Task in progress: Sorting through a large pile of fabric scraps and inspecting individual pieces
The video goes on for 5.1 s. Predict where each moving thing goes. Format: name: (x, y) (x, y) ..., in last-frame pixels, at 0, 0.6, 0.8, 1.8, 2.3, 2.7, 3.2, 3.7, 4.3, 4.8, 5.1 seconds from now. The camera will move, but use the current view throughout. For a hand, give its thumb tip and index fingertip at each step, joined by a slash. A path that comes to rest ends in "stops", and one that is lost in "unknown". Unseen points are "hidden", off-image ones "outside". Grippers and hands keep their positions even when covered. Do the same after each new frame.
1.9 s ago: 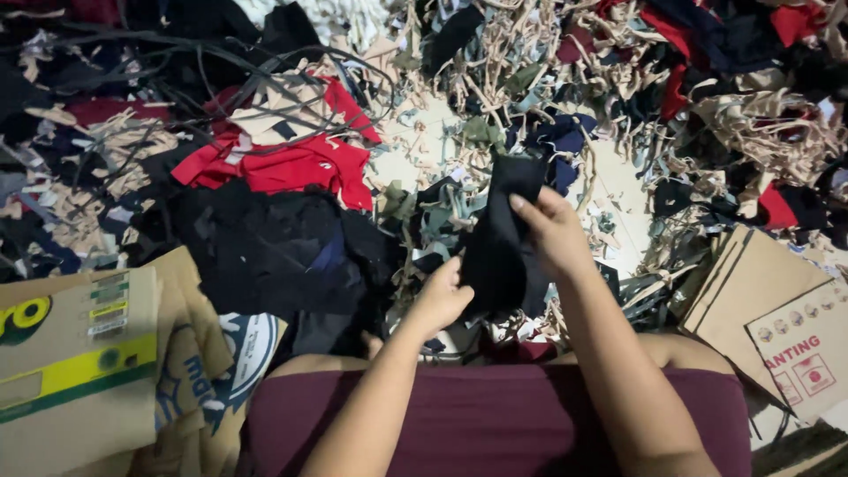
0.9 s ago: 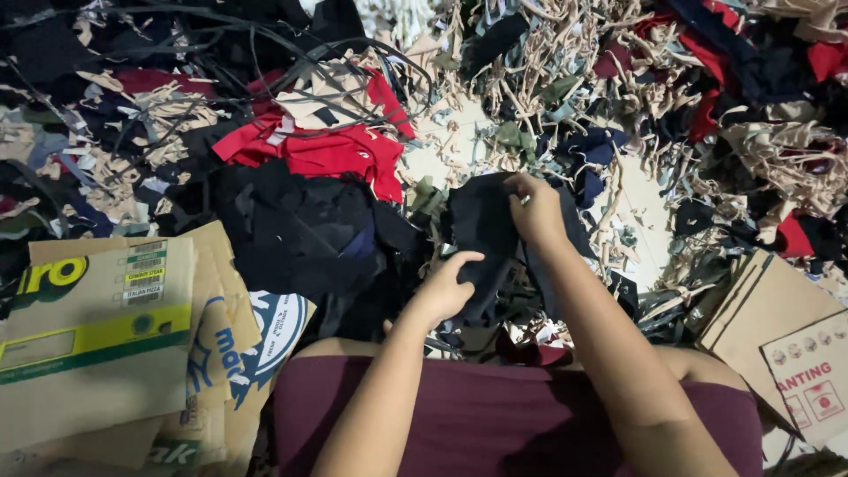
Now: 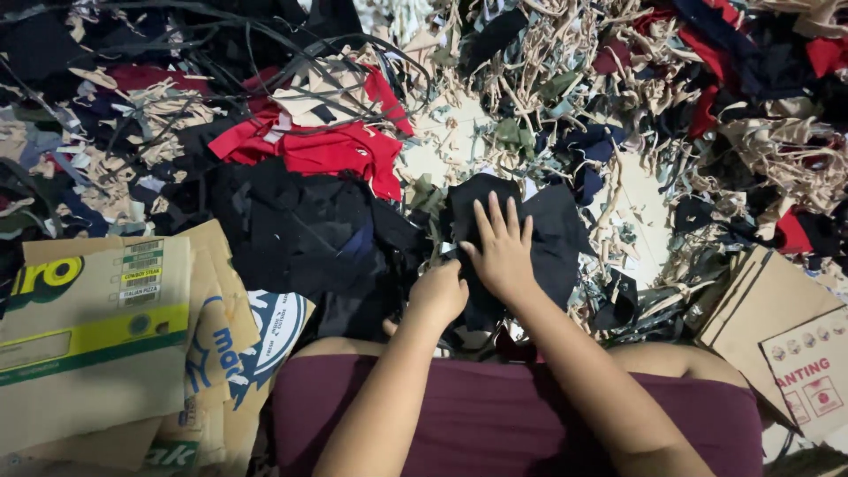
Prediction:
black rectangular fabric piece: hidden hidden hidden (283, 227) (252, 200) (256, 192) (384, 207) (571, 292) (527, 274) (522, 265) (522, 265)
left hand: (463, 280)/(457, 271) (481, 289)/(480, 272) (483, 300)/(479, 271) (287, 237)/(268, 233) (229, 202)/(230, 207) (197, 193)/(242, 178) (372, 213)/(379, 181) (575, 306)/(566, 255) (482, 272)/(472, 261) (526, 260)/(530, 230) (520, 267)/(519, 229)
right hand: (465, 245)/(475, 203) (479, 238)/(495, 198) (474, 245)/(489, 207) (294, 229)/(299, 211) (265, 190)/(268, 188) (295, 188)/(273, 175) (423, 196)/(421, 188) (590, 267)/(587, 255) (575, 269)/(578, 252) (543, 260)/(555, 225) (526, 268)/(540, 229)

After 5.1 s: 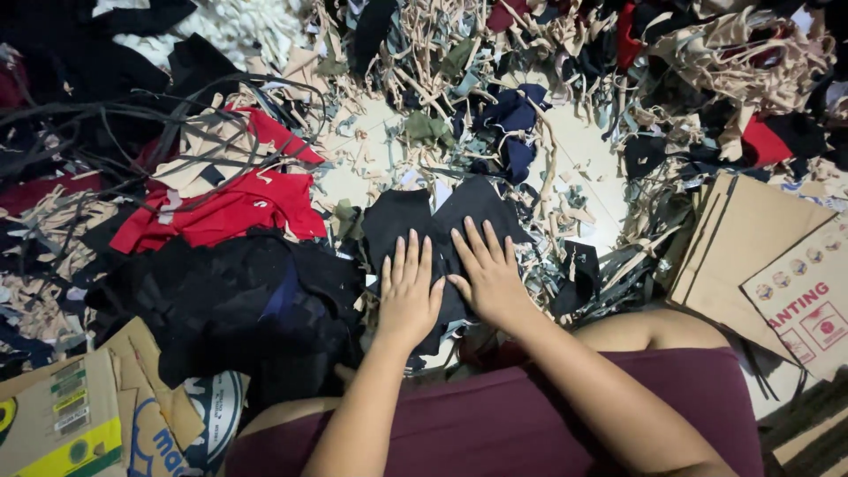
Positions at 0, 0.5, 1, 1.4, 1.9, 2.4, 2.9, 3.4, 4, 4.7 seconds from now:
long black fabric piece: hidden hidden hidden hidden hidden (226, 295) (221, 266) (285, 253) (445, 216) (439, 211)
left hand: (441, 280)/(428, 241) (445, 287)/(430, 239) (441, 287)/(428, 241) (439, 287)/(423, 240) (236, 317)/(206, 305) (212, 312)/(188, 309) (201, 310)/(199, 313) (185, 285)/(167, 278) (388, 232)/(381, 224) (380, 230)/(368, 197)
right hand: (450, 278)/(453, 233) (447, 281)/(449, 233) (444, 281)/(444, 235) (448, 278)/(445, 235) (320, 295)/(297, 264) (236, 298)/(238, 295) (212, 227)/(216, 219) (348, 192)/(363, 179) (507, 206)/(508, 194) (495, 201)/(495, 177)

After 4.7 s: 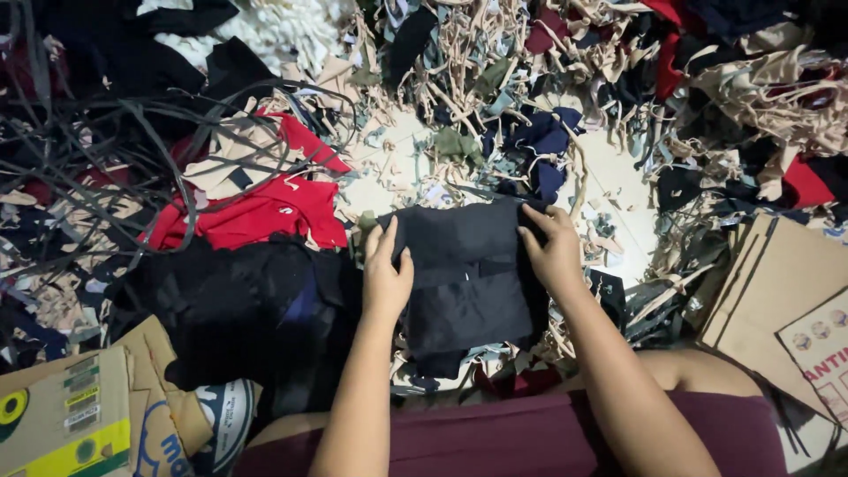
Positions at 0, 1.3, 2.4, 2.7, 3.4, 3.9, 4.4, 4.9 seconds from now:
handful of white and beige scraps: hidden hidden (589, 248) (577, 253) (561, 247) (590, 256) (456, 285) (458, 285)
left hand: (403, 252)/(393, 217) (455, 274)/(457, 235) (600, 325)/(577, 262) (566, 289)/(567, 274) (563, 258)/(554, 222) (558, 247)/(531, 223) (438, 276)/(411, 248) (427, 252)/(409, 229)
right hand: (522, 230)/(524, 206) (464, 273)/(469, 230) (618, 231)/(617, 215) (586, 288)/(585, 246) (561, 242)/(556, 225) (589, 260)/(575, 221) (487, 277)/(480, 240) (492, 256)/(489, 240)

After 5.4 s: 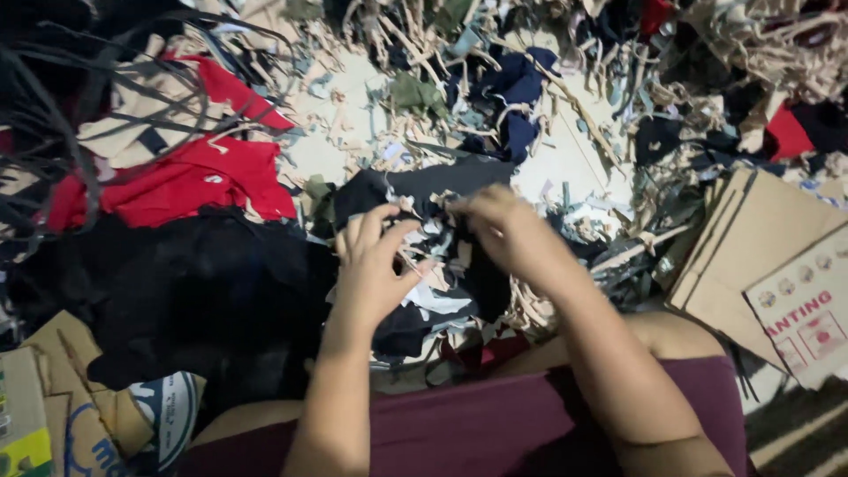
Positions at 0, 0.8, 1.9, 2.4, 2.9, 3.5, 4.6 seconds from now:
handful of white and beige scraps: (427, 265) (427, 293) stops
bunch of teal fabric scraps: hidden (542, 243) (599, 234) (405, 231) (404, 236) (409, 252) (409, 265)
thin dark gray strap: hidden hidden (677, 245) (438, 280) (385, 261) (402, 244) (769, 197)
left hand: (433, 265)/(416, 228) (551, 334)/(550, 322) (585, 253)/(584, 211) (383, 252)/(378, 224) (390, 240)/(372, 221) (395, 249)/(400, 236) (404, 247)/(400, 226)
right hand: (478, 230)/(455, 210) (550, 266)/(553, 258) (618, 249)/(617, 224) (458, 273)/(445, 227) (447, 246)/(440, 234) (422, 257)/(407, 238) (753, 208)/(777, 181)

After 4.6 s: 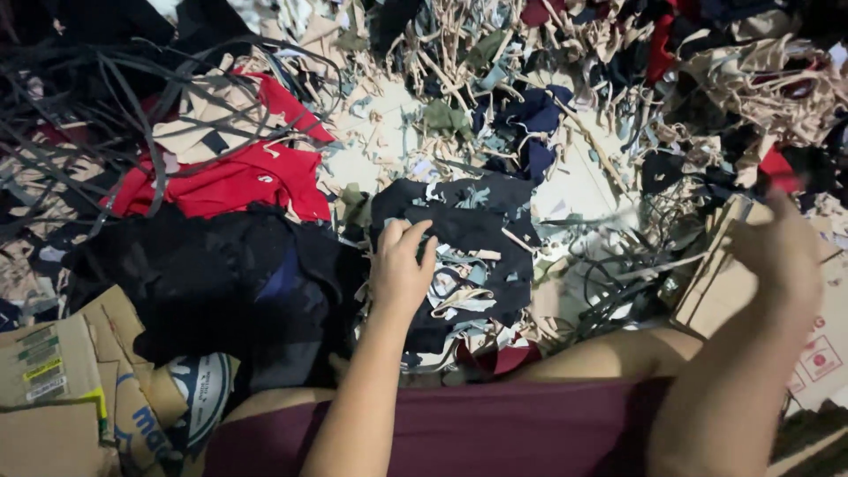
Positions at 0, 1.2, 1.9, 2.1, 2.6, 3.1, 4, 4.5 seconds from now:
bunch of teal fabric scraps: (435, 258) (434, 229) (433, 238) (434, 237) (433, 239) (440, 223) (421, 239) (443, 227)
left hand: (432, 241)/(429, 223) (418, 234)/(408, 232) (431, 240)/(424, 232) (430, 235)/(424, 235) (419, 227)/(421, 234) (413, 226)/(418, 228) (404, 225)/(407, 241) (415, 235)/(412, 224)
right hand: (744, 225)/(765, 204) (477, 218)/(480, 199) (439, 240)/(441, 235) (450, 225)/(452, 221) (446, 236)/(454, 231) (456, 231)/(448, 221) (454, 247)/(463, 227) (495, 203)/(485, 202)

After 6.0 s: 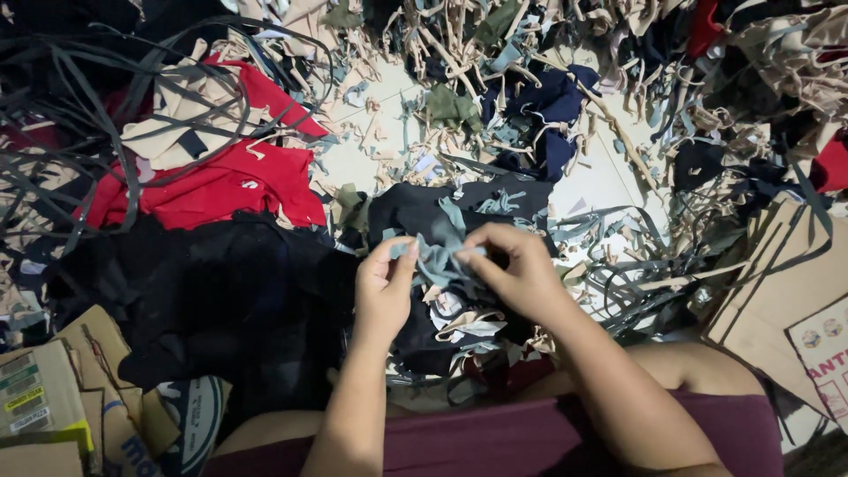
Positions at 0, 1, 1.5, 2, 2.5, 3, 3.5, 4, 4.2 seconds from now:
bunch of teal fabric scraps: (437, 254) (460, 261) stops
bunch of navy cloth and beige strips: (551, 114) (551, 114) (551, 114) (515, 72) (517, 63) (529, 132) (600, 213) (627, 238) (621, 243)
left hand: (415, 247)/(422, 245) (471, 261)/(453, 221) (541, 153)/(527, 82) (511, 115)/(499, 88) (490, 62)/(505, 24) (530, 117)/(524, 104) (599, 226)/(589, 221) (592, 290)/(578, 275) (592, 300)/(576, 287)
right hand: (458, 259)/(458, 254) (507, 221)/(511, 193) (544, 150)/(552, 99) (512, 107)/(521, 43) (525, 74)/(517, 11) (539, 121)/(544, 88) (599, 226)/(603, 204) (579, 224)/(591, 205) (545, 217)/(542, 190)

